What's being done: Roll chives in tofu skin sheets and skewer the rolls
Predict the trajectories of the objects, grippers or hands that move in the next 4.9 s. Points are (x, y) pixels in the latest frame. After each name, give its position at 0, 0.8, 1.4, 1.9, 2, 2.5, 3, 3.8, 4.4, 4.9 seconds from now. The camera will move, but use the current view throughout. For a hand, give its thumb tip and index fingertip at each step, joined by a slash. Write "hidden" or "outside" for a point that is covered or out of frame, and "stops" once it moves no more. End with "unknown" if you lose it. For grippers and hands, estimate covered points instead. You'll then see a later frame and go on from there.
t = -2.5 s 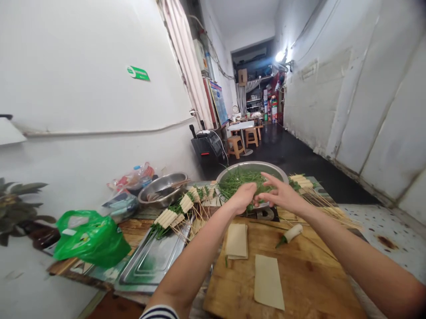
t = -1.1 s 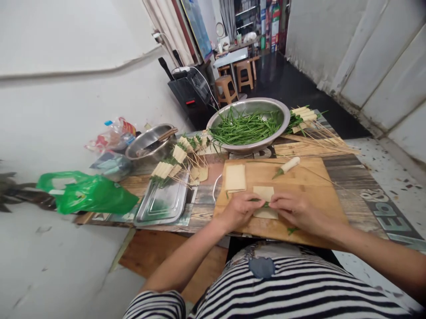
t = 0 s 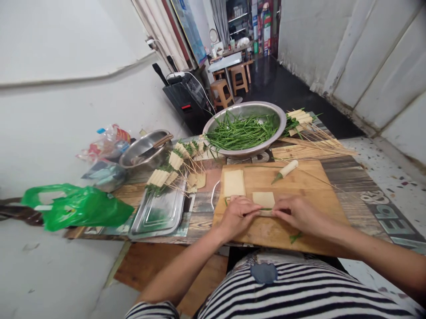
tofu skin sheet: (264, 204) (265, 202) (264, 200) (265, 198) (265, 198) (264, 200) (264, 199) (264, 196) (265, 194) (265, 189)
left hand: (263, 213)/(265, 211) (262, 218)/(267, 212) (262, 215)/(264, 212) (265, 211)/(261, 215) (265, 210)/(260, 216) (265, 211)/(262, 214) (261, 210)/(262, 207) (263, 204)/(260, 207) (263, 200)/(263, 198) (263, 194)/(265, 192)

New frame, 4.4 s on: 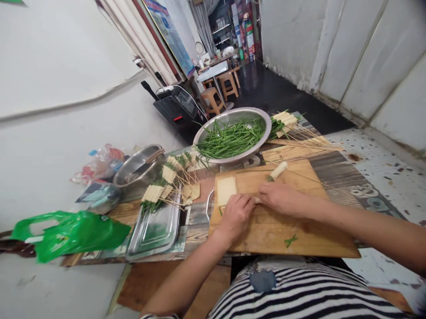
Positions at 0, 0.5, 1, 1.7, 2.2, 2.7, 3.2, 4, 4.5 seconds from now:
tofu skin sheet: (256, 199) (256, 194) (258, 194) (257, 193) (258, 193) (258, 193) (258, 193) (257, 193) (277, 164)
rolled tofu skin with chives: (278, 170) (278, 170) (279, 173) (271, 216) (275, 218) (273, 220) (271, 217) (262, 200) (283, 168)
bamboo skewer: (303, 175) (303, 175) (295, 172) (287, 216) (289, 220) (287, 220) (286, 219) (273, 206) (296, 171)
left hand: (256, 206)/(256, 203) (256, 199)/(258, 197) (259, 196)/(257, 198) (259, 195)/(257, 199) (258, 196)/(257, 199) (259, 196)/(258, 200) (259, 195)/(258, 200) (261, 200)/(259, 202) (280, 177)/(276, 172)
right hand: (259, 200)/(264, 203) (261, 194)/(264, 198) (303, 178)/(304, 183) (301, 229)/(295, 225) (304, 235)/(296, 229) (302, 235)/(293, 232) (296, 229)/(292, 232) (282, 210)/(281, 217) (305, 182)/(301, 184)

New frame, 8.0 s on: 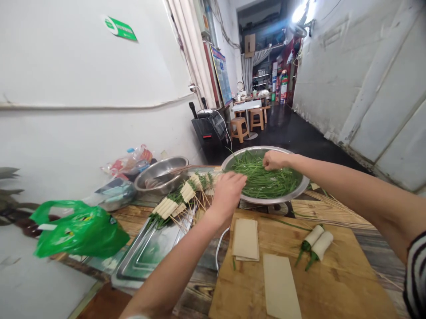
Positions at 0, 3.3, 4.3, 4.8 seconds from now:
small bunch of chives: hidden (264, 140) (251, 140) (261, 152)
right hand: (268, 168)/(270, 171) (265, 139)/(265, 140) (256, 159)/(260, 165) (260, 158)/(266, 162)

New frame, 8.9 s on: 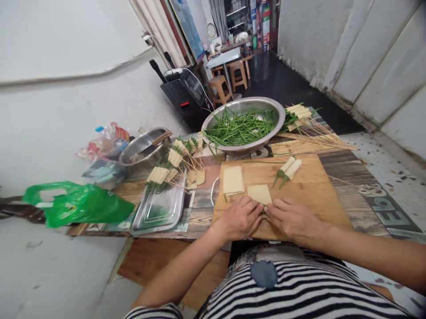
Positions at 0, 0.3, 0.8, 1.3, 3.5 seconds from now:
small bunch of chives: (264, 209) (263, 208) (262, 205) (257, 202) hidden
left hand: (262, 220)/(263, 207) (262, 214)/(264, 208) (261, 205)/(260, 210) (260, 209)/(261, 198) (258, 199)/(258, 200)
right hand: (268, 216)/(268, 216) (264, 206)/(267, 213) (271, 210)/(263, 206) (264, 208)/(264, 209) (261, 199)/(264, 200)

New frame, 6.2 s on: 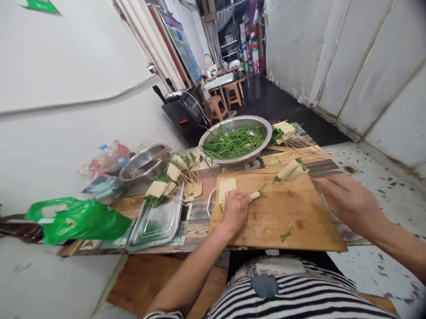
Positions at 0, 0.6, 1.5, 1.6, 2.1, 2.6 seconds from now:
tofu skin sheet: (288, 170) (268, 212) (263, 209) (261, 209) (253, 199) (258, 198)
rolled tofu skin with chives: (296, 173) (274, 220) (269, 217) (267, 216) (258, 205) (263, 203)
bamboo skewer: (311, 178) (285, 219) (279, 216) (277, 215) (269, 204) (274, 203)
small bunch of chives: (277, 179) (262, 223) (257, 218) (256, 217) (252, 213) hidden
left hand: (252, 199)/(253, 201) (252, 199)/(253, 205) (251, 198)/(254, 203) (251, 198)/(255, 203) (250, 197)/(252, 206) (264, 209)/(255, 192)
right hand: (327, 192)/(319, 186) (301, 229)/(292, 226) (292, 224)/(287, 224) (291, 223)/(285, 222) (278, 209)/(276, 216) (282, 205)/(278, 210)

